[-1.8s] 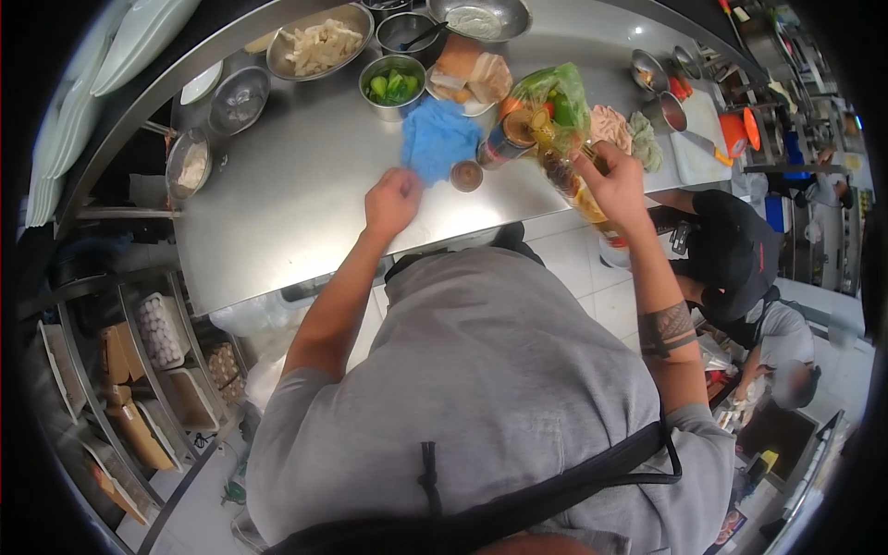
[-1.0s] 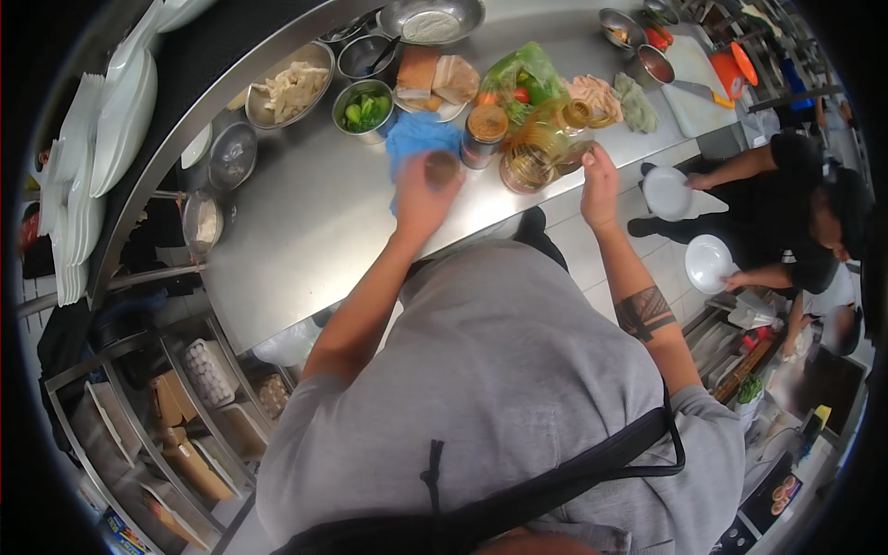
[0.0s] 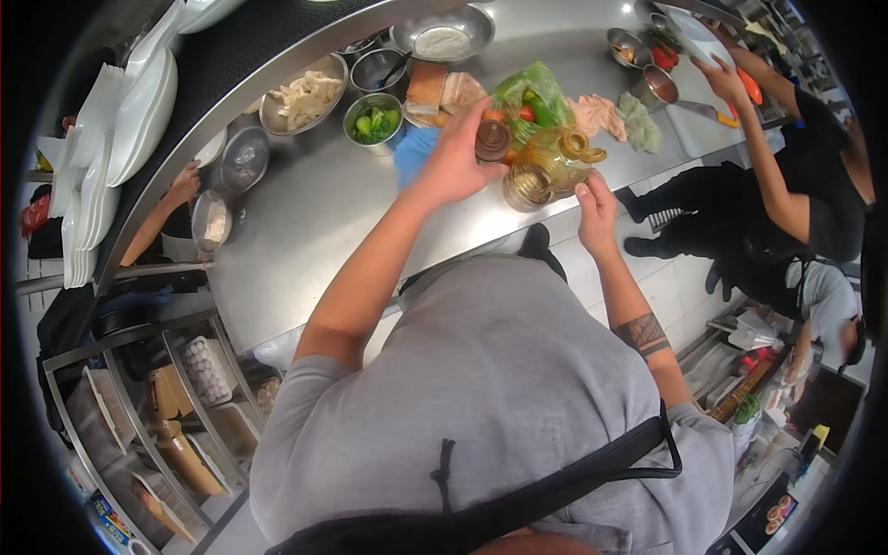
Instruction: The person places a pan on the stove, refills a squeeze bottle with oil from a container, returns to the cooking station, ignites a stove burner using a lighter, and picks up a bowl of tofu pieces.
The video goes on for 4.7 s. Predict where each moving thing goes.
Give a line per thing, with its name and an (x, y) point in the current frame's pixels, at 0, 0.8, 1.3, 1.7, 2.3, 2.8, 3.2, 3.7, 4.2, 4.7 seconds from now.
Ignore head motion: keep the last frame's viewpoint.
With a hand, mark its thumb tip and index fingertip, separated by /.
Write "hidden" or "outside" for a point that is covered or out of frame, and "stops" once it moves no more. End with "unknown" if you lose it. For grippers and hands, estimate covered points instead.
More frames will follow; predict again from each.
translucent brown squeeze bottle: (490, 146) (491, 144) (476, 163) (466, 175) (466, 181) (471, 172) (466, 176) (463, 171) (458, 173) (451, 176)
brown nozzle screw cap: (493, 139) (491, 136) (477, 158) (459, 171) (455, 177) (457, 168) stops
left hand: (504, 168)/(487, 103) (501, 170)/(470, 117) (475, 190)/(466, 143) (457, 208)/(470, 154) (465, 211)/(465, 159) (474, 204)/(466, 163) (471, 202)/(463, 161) (476, 187)/(458, 158) (474, 189)/(454, 156) (475, 196)/(446, 160)
right hand: (577, 184)/(572, 182) (559, 201)/(569, 180) (544, 248)/(556, 245) (448, 198)/(454, 154) (449, 193)/(441, 154) (446, 186)/(453, 162) (450, 198)/(450, 162) (446, 186)/(463, 155) (448, 203)/(466, 166) (571, 210)/(585, 193)

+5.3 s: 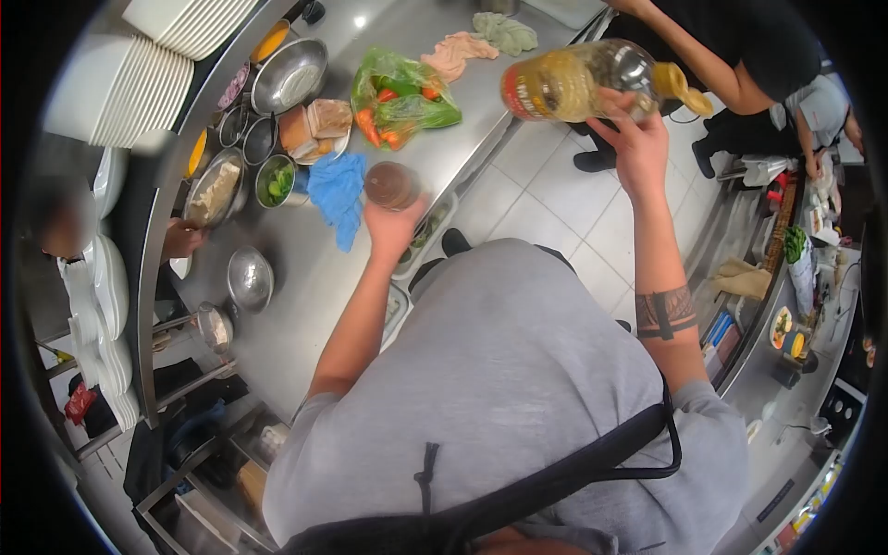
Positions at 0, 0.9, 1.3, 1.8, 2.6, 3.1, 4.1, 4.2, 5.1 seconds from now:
large clear plastic jug with yellow cap and handle: (590, 82) (648, 236) (681, 242) (756, 226) (803, 162) (804, 72) (755, 14) (756, 15) (762, 3)
translucent brown squeeze bottle: (394, 190) (568, 218) (650, 205) (744, 196) (794, 146) (778, 76) outside outside hidden
brown nozzle screw cap: (390, 185) (559, 210) (645, 199) (746, 195) (792, 138) (775, 71) outside outside hidden
left hand: (426, 196)/(403, 177) (593, 242)/(575, 205) (656, 231)/(658, 194) (741, 215)/(750, 191) (797, 162)/(795, 144) (785, 90)/(778, 74) outside outside unknown
right hand: (611, 106)/(612, 97) (638, 239)/(638, 231) (660, 251)/(657, 243) (729, 238)/(728, 240) (780, 175)/(778, 173) (794, 88)/(785, 86) (757, 26)/(742, 31) (760, 29)/(746, 34) (770, 17)/(763, 20)

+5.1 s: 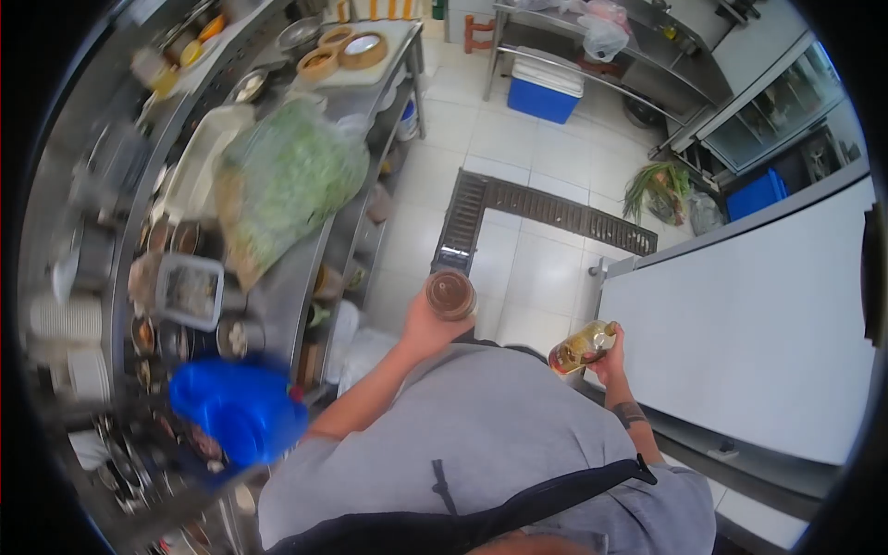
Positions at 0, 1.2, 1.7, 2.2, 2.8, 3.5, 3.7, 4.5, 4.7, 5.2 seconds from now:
large clear plastic jug with yellow cap and handle: (581, 347) (472, 11) outside outside outside (249, 38) (227, 56) (169, 121) (162, 133) (157, 143)
translucent brown squeeze bottle: (452, 297) outside outside outside outside (238, 21) (215, 42) (130, 140) (118, 176) (112, 204)
brown nozzle screw cap: (448, 291) outside outside outside outside (234, 17) (211, 38) (125, 138) (113, 174) (108, 201)
left hand: (472, 318)/(457, 281) outside outside outside outside (239, 13)/(235, 19) (219, 31)/(213, 39) (131, 131)/(128, 141) (120, 166)/(116, 177) (113, 195)/(108, 207)
right hand: (620, 324)/(594, 335) outside/(479, 12) outside outside outside (252, 32)/(251, 36) (231, 48)/(230, 51) (170, 115)/(170, 119) (163, 125)/(163, 128) (159, 135)/(159, 134)

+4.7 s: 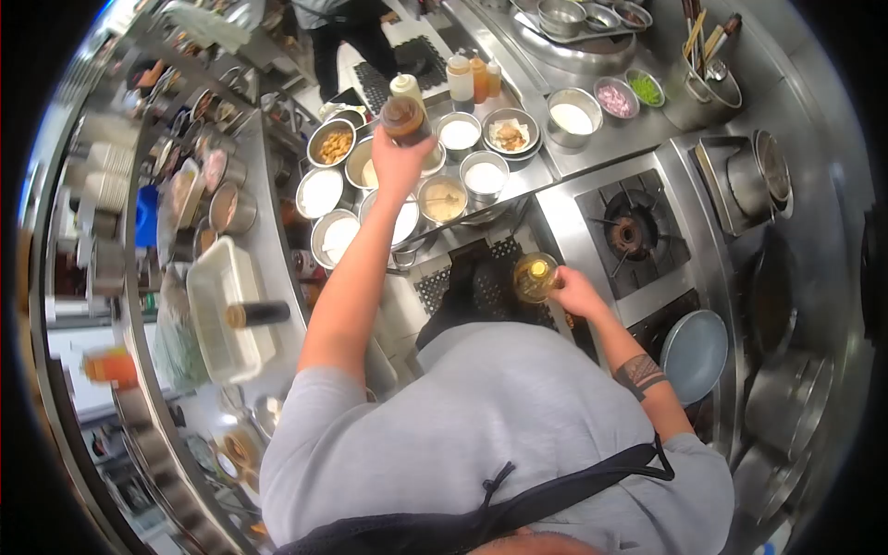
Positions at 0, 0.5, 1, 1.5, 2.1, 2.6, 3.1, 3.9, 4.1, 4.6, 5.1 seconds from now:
large clear plastic jug with yellow cap and handle: (536, 277) (531, 252) (531, 265) (541, 276) (528, 270) (521, 267) (522, 274) (521, 297) (534, 302) (532, 290) (546, 265)
translucent brown squeeze bottle: (411, 129) (480, 77) (501, 80) (498, 86) (434, 69) (440, 87) (441, 95) stops
brown nozzle screw cap: (402, 115) (479, 66) (503, 71) (500, 78) (434, 59) (438, 79) stops
squeeze bottle of dark sauce: (257, 314) (257, 314) (257, 314) (257, 314) (257, 314) (257, 314) (257, 314) (254, 308) (258, 248) (350, 98) (377, 112)
left hand: (435, 139)/(406, 122) (487, 84)/(475, 62) (513, 86)/(498, 68) (508, 90)/(494, 72) (449, 73)/(428, 53) (450, 88)/(430, 73) (385, 214)/(385, 209) (256, 295)/(230, 306) (263, 239)/(236, 241) (360, 98)/(335, 89) (386, 119)/(369, 105)
right hand: (548, 294)/(553, 286) (535, 269)/(548, 268) (532, 283)/(543, 281) (543, 293)/(554, 293) (532, 284)/(543, 283) (526, 283)/(537, 282) (536, 287)/(539, 280) (532, 309)/(538, 302) (543, 319)/(548, 312) (536, 308)/(546, 304) (555, 277)/(562, 275)

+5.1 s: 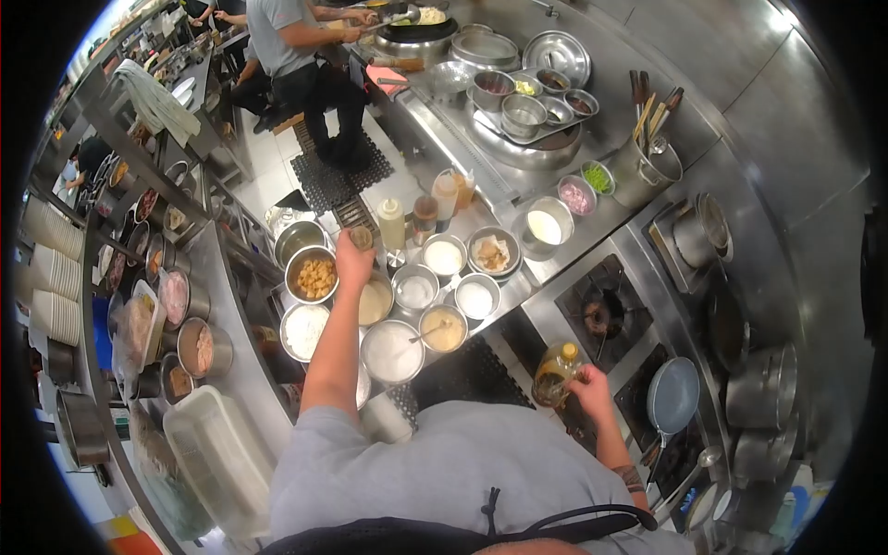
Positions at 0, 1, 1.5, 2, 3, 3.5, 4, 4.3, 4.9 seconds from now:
large clear plastic jug with yellow cap and handle: (556, 375) (549, 395) (551, 374) (583, 111) outside outside outside (545, 73) (488, 164)
left hand: (376, 250)/(354, 232) (529, 407)/(513, 395) (534, 438)/(524, 436) (401, 444)/(389, 441) (421, 409)/(411, 409) (440, 392)/(431, 396) (434, 383)/(425, 385) (434, 377)/(427, 379) (435, 316)/(421, 299)
right hand: (567, 383)/(572, 380) (556, 410)/(558, 399) (566, 366)/(565, 354) (649, 71)/(642, 71) outside outside outside (565, 37)/(561, 41) (506, 134)/(496, 126)

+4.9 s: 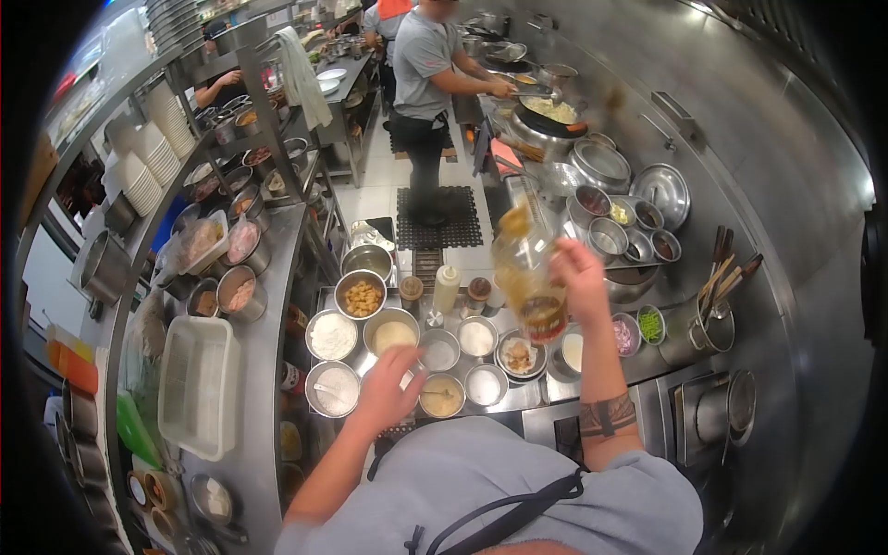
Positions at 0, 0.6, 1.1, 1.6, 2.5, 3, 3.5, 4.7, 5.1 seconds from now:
large clear plastic jug with yellow cap and handle: (530, 275) (452, 385) (407, 335) (281, 390) (209, 278) (184, 72) (248, 109) (273, 198) (273, 198)
left hand: (425, 376)/(422, 357) (426, 386)/(410, 356) (407, 402)/(400, 391) (315, 420)/(304, 412) (197, 298)/(195, 298) (118, 76)/(123, 66) (214, 81)/(215, 71) (281, 221)/(278, 218) (193, 297)/(192, 278)
right hand: (555, 255)/(551, 244) (468, 385)/(462, 370) (422, 349)/(420, 338) (307, 428)/(298, 412) (395, 445)/(402, 430) (402, 400)/(405, 385) (426, 398)/(430, 389) (398, 410)/(410, 405) (406, 415)/(410, 406)

